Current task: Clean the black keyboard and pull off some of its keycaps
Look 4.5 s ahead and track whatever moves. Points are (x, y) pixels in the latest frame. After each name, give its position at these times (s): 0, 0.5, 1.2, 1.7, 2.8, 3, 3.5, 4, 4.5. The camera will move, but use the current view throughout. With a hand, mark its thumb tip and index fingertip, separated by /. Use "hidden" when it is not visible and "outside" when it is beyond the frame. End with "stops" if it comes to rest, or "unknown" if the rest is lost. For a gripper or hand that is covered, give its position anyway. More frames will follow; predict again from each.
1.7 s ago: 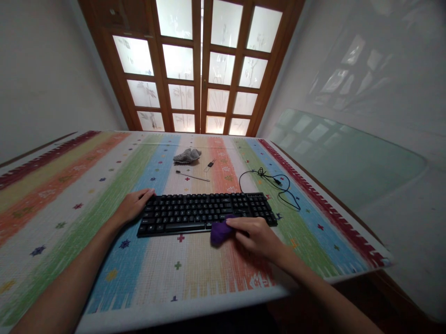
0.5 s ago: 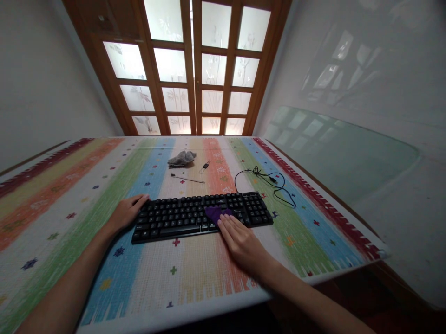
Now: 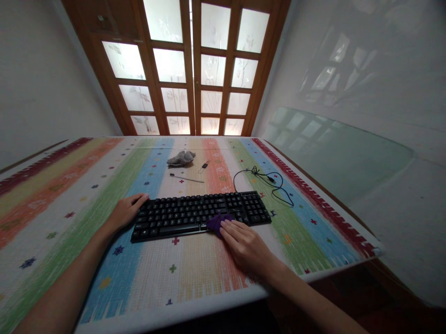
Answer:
purple cleaning gel: (217, 223) (237, 206) (230, 212) (231, 213) (232, 213) (231, 213) (232, 215) (240, 209) (230, 215)
right hand: (230, 240)/(218, 232) (258, 208)/(245, 201) (246, 231)/(230, 214) (245, 235)/(232, 218) (243, 230)/(232, 215) (241, 230)/(232, 216) (241, 234)/(234, 222) (249, 218)/(243, 209) (241, 235)/(229, 219)

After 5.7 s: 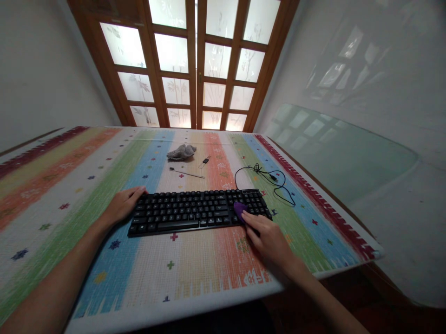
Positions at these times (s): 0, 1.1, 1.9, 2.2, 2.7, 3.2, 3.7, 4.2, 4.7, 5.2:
purple cleaning gel: (240, 210) (255, 191) (245, 194) (245, 194) (253, 190) (251, 192) (262, 195) (252, 191) (261, 198) (257, 190)
right hand: (250, 225)/(238, 214) (261, 196)/(257, 187) (251, 206)/(245, 206) (251, 206)/(245, 206) (262, 193)/(254, 187) (255, 202)/(247, 195) (267, 194)/(259, 187) (261, 201)/(251, 194) (269, 198)/(258, 194) (266, 202)/(256, 192)

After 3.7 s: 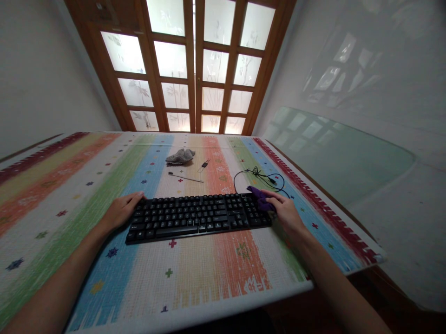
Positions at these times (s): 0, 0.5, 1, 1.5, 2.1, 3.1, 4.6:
purple cleaning gel: (261, 199) (251, 195) (260, 202) (256, 194) (259, 199) (264, 209) (269, 220)
right hand: (266, 198)/(258, 191) (260, 205)/(250, 198) (268, 202)/(257, 198) (266, 206)/(255, 195) (270, 215)/(261, 208) (276, 224)/(264, 218) (270, 218)/(262, 218)

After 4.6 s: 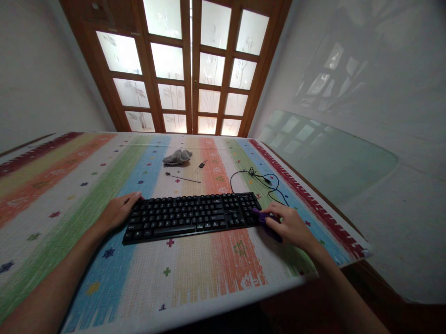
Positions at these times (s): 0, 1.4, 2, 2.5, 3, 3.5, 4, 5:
purple cleaning gel: (264, 218) (249, 200) (255, 199) (258, 207) (261, 218) (263, 215) (251, 207) (259, 220)
right hand: (266, 216)/(258, 216) (250, 207)/(245, 205) (256, 205)/(250, 201) (259, 213)/(253, 214) (261, 226)/(255, 221) (264, 215)/(256, 214) (251, 215)/(247, 214) (261, 225)/(253, 226)

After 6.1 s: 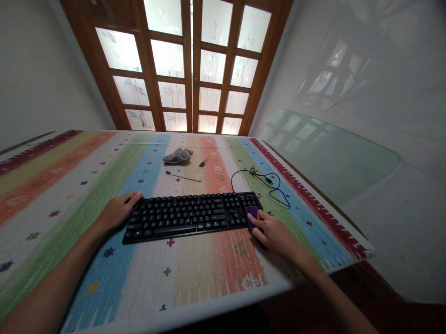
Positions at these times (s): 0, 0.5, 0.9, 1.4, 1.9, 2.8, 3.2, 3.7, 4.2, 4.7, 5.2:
purple cleaning gel: (252, 213) (256, 220) (260, 219) (246, 203) (246, 205) (251, 216) (252, 218) (259, 226) (234, 206) (215, 177) (213, 162)
right hand: (254, 226)/(246, 219) (259, 232)/(248, 223) (264, 223)/(254, 214) (250, 210)/(242, 202) (249, 215)/(243, 212) (255, 229)/(247, 220) (256, 230)/(249, 223) (268, 230)/(259, 227) (245, 205)/(233, 202) (220, 174)/(215, 171) (215, 166)/(212, 167)

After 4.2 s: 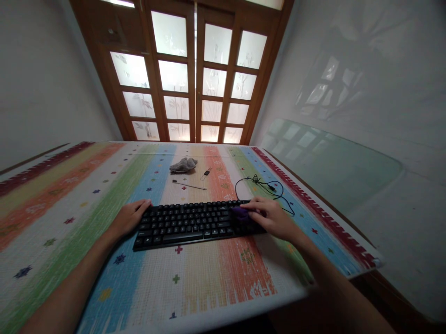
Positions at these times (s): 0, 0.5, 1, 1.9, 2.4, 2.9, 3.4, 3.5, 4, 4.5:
purple cleaning gel: (240, 212) (220, 185) (218, 170) (221, 175) stops
left hand: (151, 201)/(151, 211) (151, 201)/(150, 213) (151, 201)/(150, 213) (152, 201)/(151, 212) (152, 200)/(152, 210) (140, 189)/(155, 202) (144, 192)/(156, 203) (145, 191)/(157, 204) (151, 194)/(160, 206) (148, 195)/(159, 207)
right hand: (250, 211)/(239, 209) (225, 182)/(220, 179) (220, 174)/(217, 175) (251, 187)/(246, 186) (261, 190)/(253, 194) (259, 190)/(247, 196) (258, 191)/(250, 201) (259, 191)/(251, 202) (243, 195)/(240, 195) (206, 181)/(204, 178)

